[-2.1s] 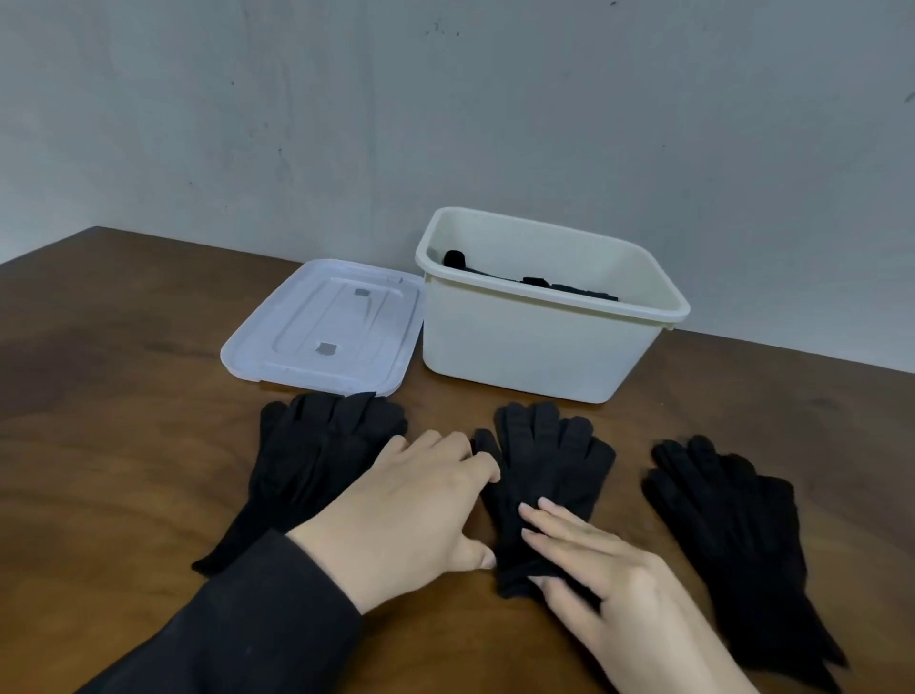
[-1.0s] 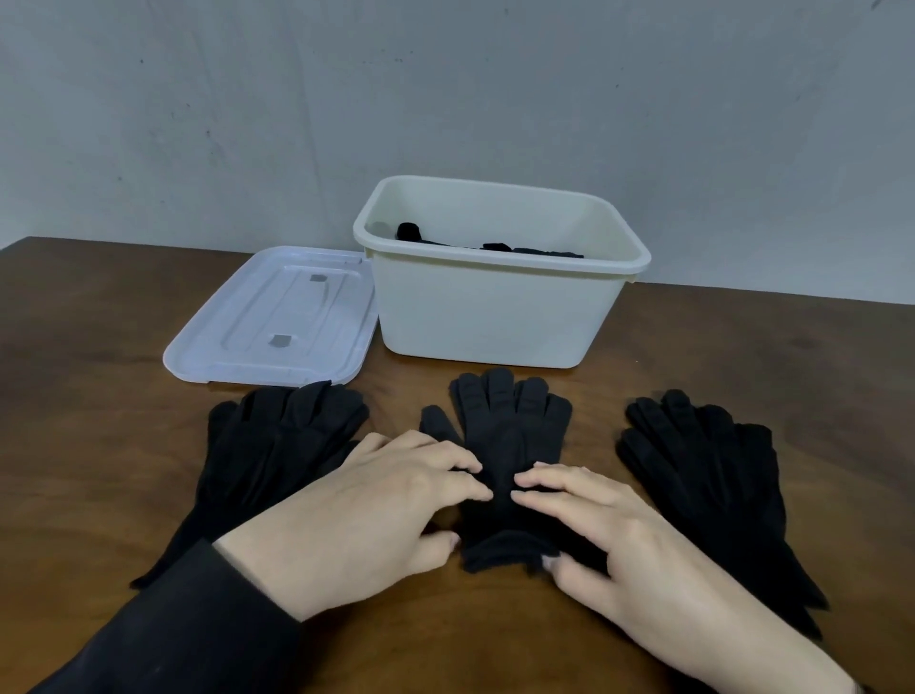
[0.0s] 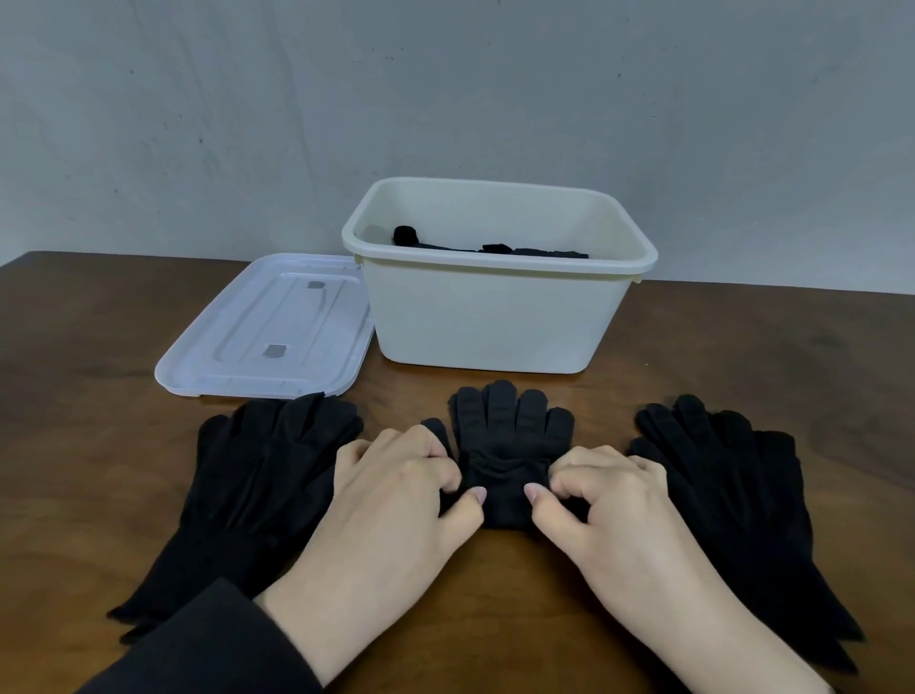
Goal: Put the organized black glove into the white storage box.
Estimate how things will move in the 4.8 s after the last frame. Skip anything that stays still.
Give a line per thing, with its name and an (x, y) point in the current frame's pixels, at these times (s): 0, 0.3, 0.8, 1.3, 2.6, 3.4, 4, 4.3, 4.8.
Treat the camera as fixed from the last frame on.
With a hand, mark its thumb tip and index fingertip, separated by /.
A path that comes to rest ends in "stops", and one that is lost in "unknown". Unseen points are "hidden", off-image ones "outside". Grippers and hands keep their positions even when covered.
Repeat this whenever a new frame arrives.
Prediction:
pair of black gloves: (508, 465) (501, 464) (499, 464) (491, 474) (497, 489) (487, 480) (549, 172) (448, 231) (432, 235)
left hand: (491, 476)/(458, 500) (478, 490)/(458, 466) (484, 520)/(503, 445) (481, 479)/(488, 467) (483, 496)/(492, 467) (475, 515)/(492, 461) (410, 394)/(421, 374) (412, 392)/(422, 376) (405, 376)/(419, 366)
right hand: (525, 490)/(565, 537) (518, 494)/(550, 497) (508, 536)/(499, 460) (523, 496)/(513, 479) (519, 514)/(507, 474) (518, 545)/(498, 472) (605, 175)/(582, 154) (480, 219)/(466, 203) (469, 228)/(455, 213)

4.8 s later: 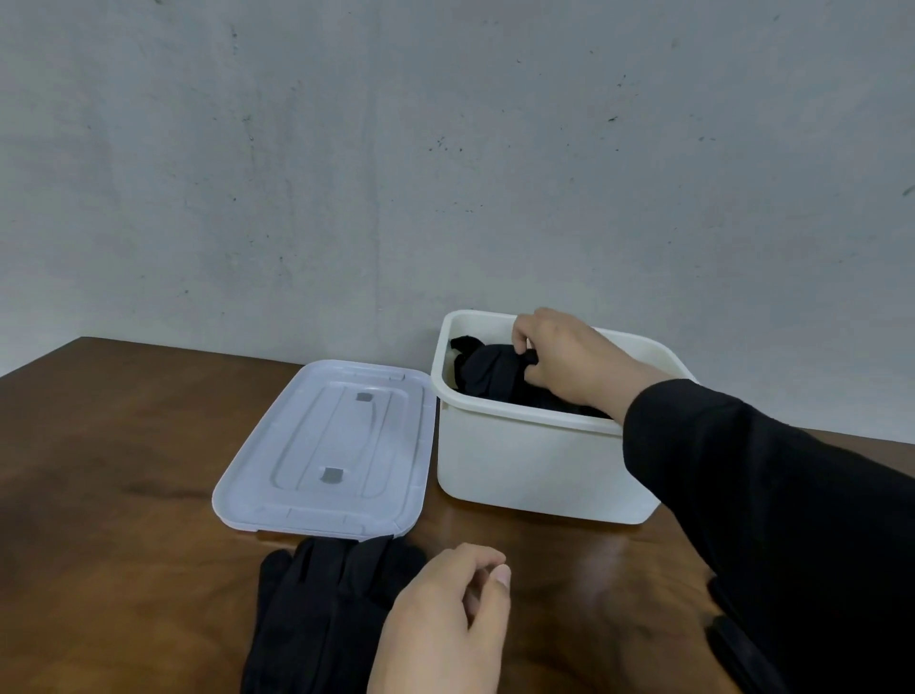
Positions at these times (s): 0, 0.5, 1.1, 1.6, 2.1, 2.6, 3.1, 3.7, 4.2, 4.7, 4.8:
pair of black gloves: (500, 372) (516, 382) stops
black glove: (741, 651) (741, 651) (741, 651) outside outside (603, 686) outside outside outside outside outside
black glove: (322, 622) (322, 622) (322, 622) (322, 622) (354, 637) (340, 613) (415, 544) (631, 569) (594, 666) stops
left hand: (497, 543)/(507, 530) (495, 551)/(512, 557) (563, 621)/(543, 672) (574, 646)/(560, 691) (441, 623)/(388, 638) outside (421, 530)/(433, 583) (466, 538)/(495, 608) outside/(579, 665) outside outside
right hand: (535, 367)/(524, 354) (569, 328)/(548, 338) outside/(652, 652) outside (864, 664)/outside outside outside/(610, 681) (704, 506)/(693, 526) outside outside outside

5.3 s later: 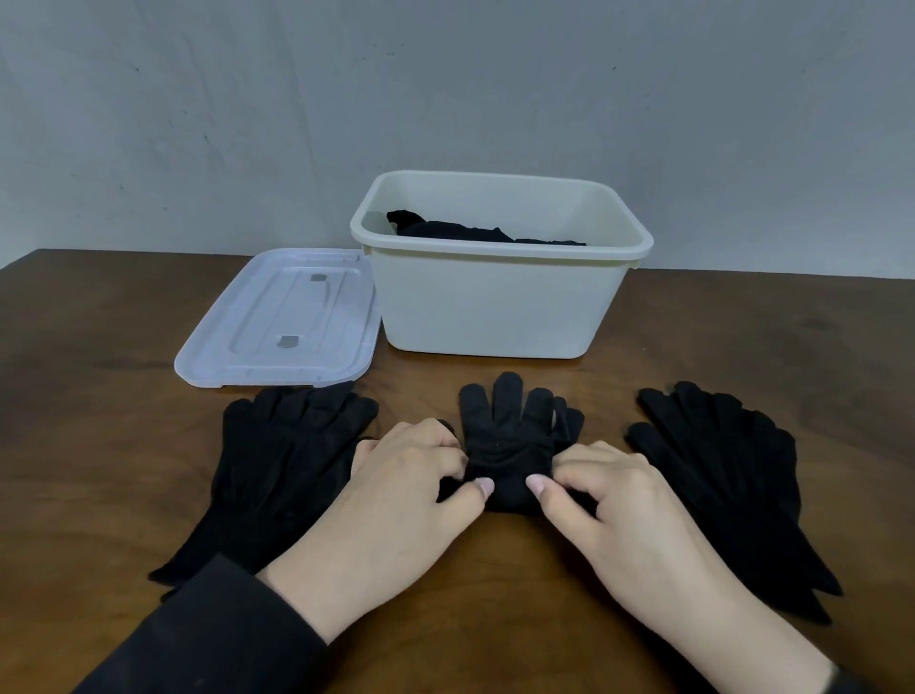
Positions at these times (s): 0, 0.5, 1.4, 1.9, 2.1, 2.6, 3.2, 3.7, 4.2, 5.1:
black glove: (510, 458) (511, 449) (506, 466) (502, 458) (507, 462) (493, 459) (539, 345) (522, 200) (541, 235) (541, 235)
black glove: (510, 455) (511, 445) (506, 462) (502, 454) (507, 458) (493, 457) (539, 345) (522, 200) (541, 235) (541, 235)
left hand: (494, 473)/(475, 500) (469, 475)/(495, 471) (486, 450)/(487, 450) (449, 451)/(494, 411) (501, 485)/(513, 423) (487, 442)/(485, 416) (390, 361)/(411, 370) (377, 362)/(403, 374) (386, 362)/(410, 374) (455, 410)/(464, 434)
right hand: (532, 479)/(566, 527) (533, 494)/(504, 477) (531, 463)/(523, 463) (552, 476)/(517, 458) (520, 499)/(510, 449) (520, 466)/(506, 437) (576, 390)/(548, 333) (554, 201)/(543, 189) (525, 144)/(515, 170) (745, 578)/(720, 557)

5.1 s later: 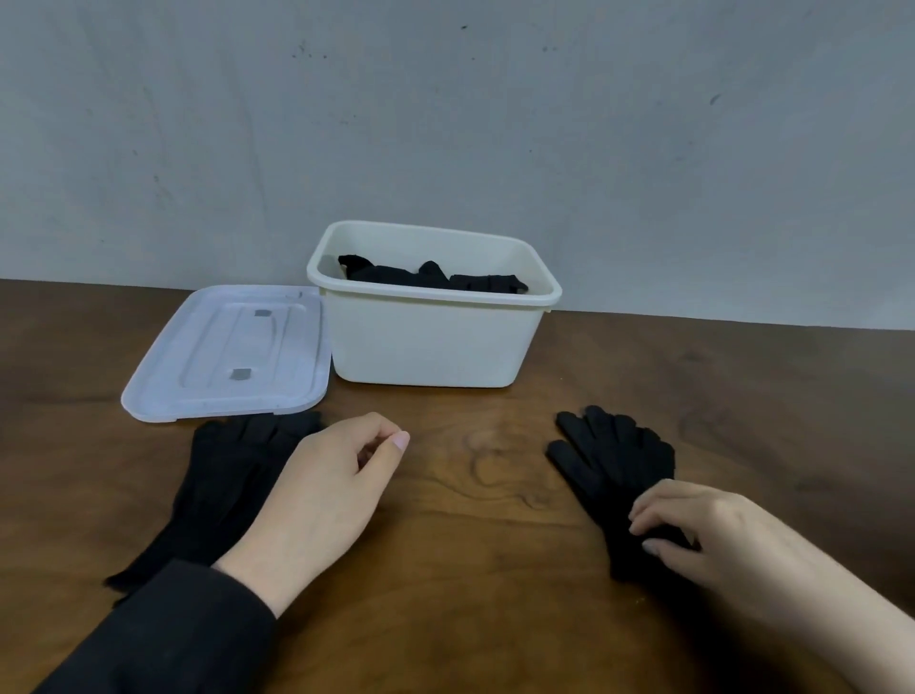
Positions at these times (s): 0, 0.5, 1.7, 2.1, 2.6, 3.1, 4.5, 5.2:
black glove: (623, 479) (642, 432) (432, 497) (432, 497) (438, 490) (439, 488) (442, 461) (442, 470)
black glove: (229, 484) (244, 484) (436, 431) (479, 353) (448, 481) (444, 482) (443, 463) (442, 474)
left hand: (402, 430)/(410, 451) (283, 458)/(229, 478) (411, 392)/(432, 428) (322, 355)/(356, 397) (412, 520)/(432, 475) (416, 550)/(451, 496) (409, 502)/(436, 492) (429, 470)/(435, 460)
right hand: (634, 558)/(615, 543) (682, 404)/(665, 403) (449, 461)/(432, 411) (485, 283)/(475, 295) (428, 578)/(410, 516) (474, 564)/(440, 515) (469, 490)/(445, 483) (462, 479)/(454, 472)

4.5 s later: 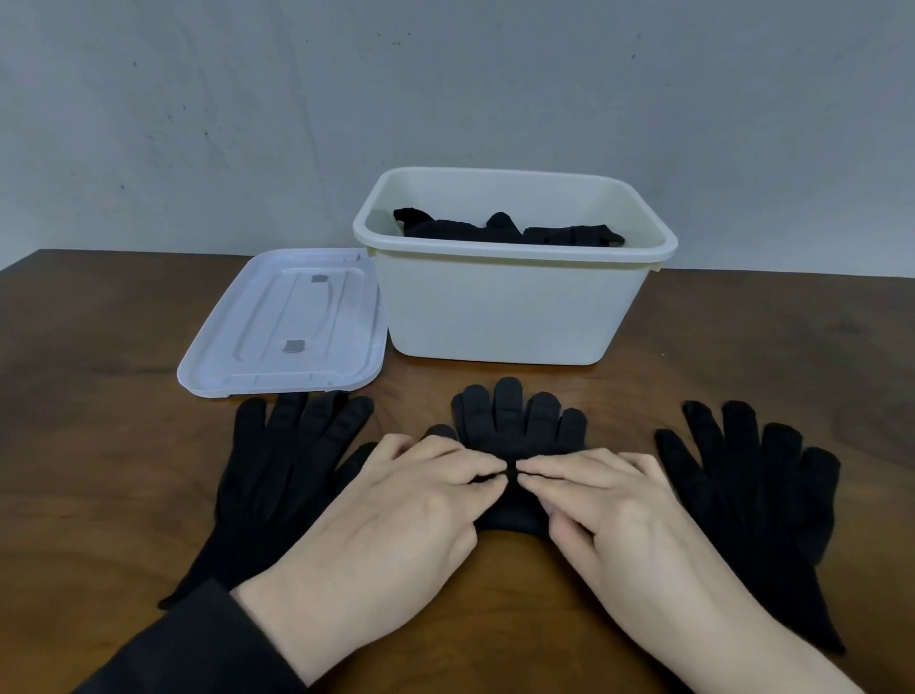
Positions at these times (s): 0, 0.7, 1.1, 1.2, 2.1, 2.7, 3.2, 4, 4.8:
black glove: (515, 465) (515, 485) (499, 476) (496, 477) (502, 483) (533, 435) (550, 228) (567, 236) (567, 236)
black glove: (515, 458) (514, 479) (499, 472) (495, 473) (503, 482) (535, 436) (551, 229) (567, 236) (567, 236)
black glove: (758, 512) (758, 512) (758, 512) (758, 512) (758, 512) (758, 512) (758, 512) (758, 512) (662, 493)
black glove: (279, 479) (279, 479) (279, 479) (279, 479) (279, 479) (279, 479) (279, 479) (279, 479) (311, 450)
left hand: (472, 511)/(505, 494) (498, 476)/(505, 462) (467, 463)/(481, 415) (446, 471)/(475, 426) (494, 464)/(501, 435) (499, 450)/(511, 386) (402, 395)/(426, 344) (445, 426)/(446, 437) (379, 504)/(356, 506)
right hand: (548, 500)/(517, 485) (540, 490)/(530, 478) (535, 482)/(526, 454) (542, 482)/(516, 465) (529, 481)/(517, 463) (575, 495)/(539, 422) (585, 213)/(568, 209) (500, 390)/(479, 402) (589, 558)/(573, 474)

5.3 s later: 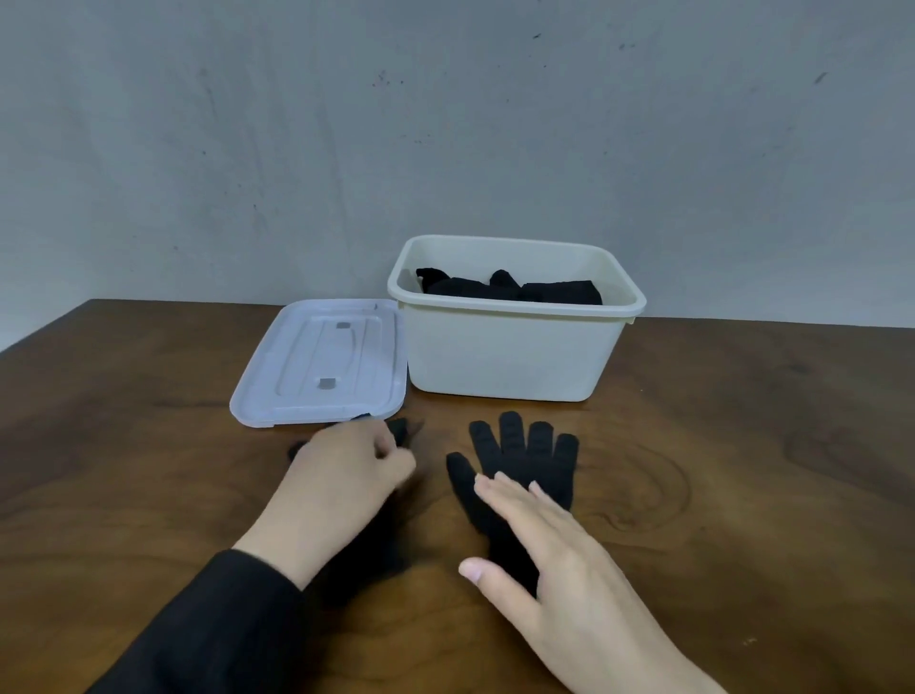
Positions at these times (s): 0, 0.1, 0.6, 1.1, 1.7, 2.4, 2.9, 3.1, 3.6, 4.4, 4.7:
black glove: (518, 486) (522, 501) (522, 501) (509, 495) (528, 508) (525, 470) (531, 460) (525, 456) (524, 460) (508, 460) (524, 459)
black glove: (357, 501) (432, 466) (541, 408) (520, 485) (528, 501) (520, 474) (522, 471) (516, 469) (517, 467) (500, 475) (516, 472)
left hand: (405, 449)/(389, 471) (400, 405)/(414, 430) (398, 382)/(422, 415) (473, 503)/(476, 472) (506, 535)/(533, 513) (523, 526)/(525, 509) (511, 481)/(485, 508) (494, 487)/(485, 457) (514, 509)/(520, 450) (463, 460)/(471, 426) (510, 487)/(515, 451)
right hand: (452, 566)/(454, 465) (439, 589)/(462, 447) (546, 340)/(551, 355) (511, 567)/(492, 527) (583, 568)/(533, 534) (543, 508)/(546, 534) (541, 497)/(562, 524) (538, 499)/(547, 481) (535, 516)/(516, 470) (534, 474)/(527, 461) (541, 475)/(520, 467)

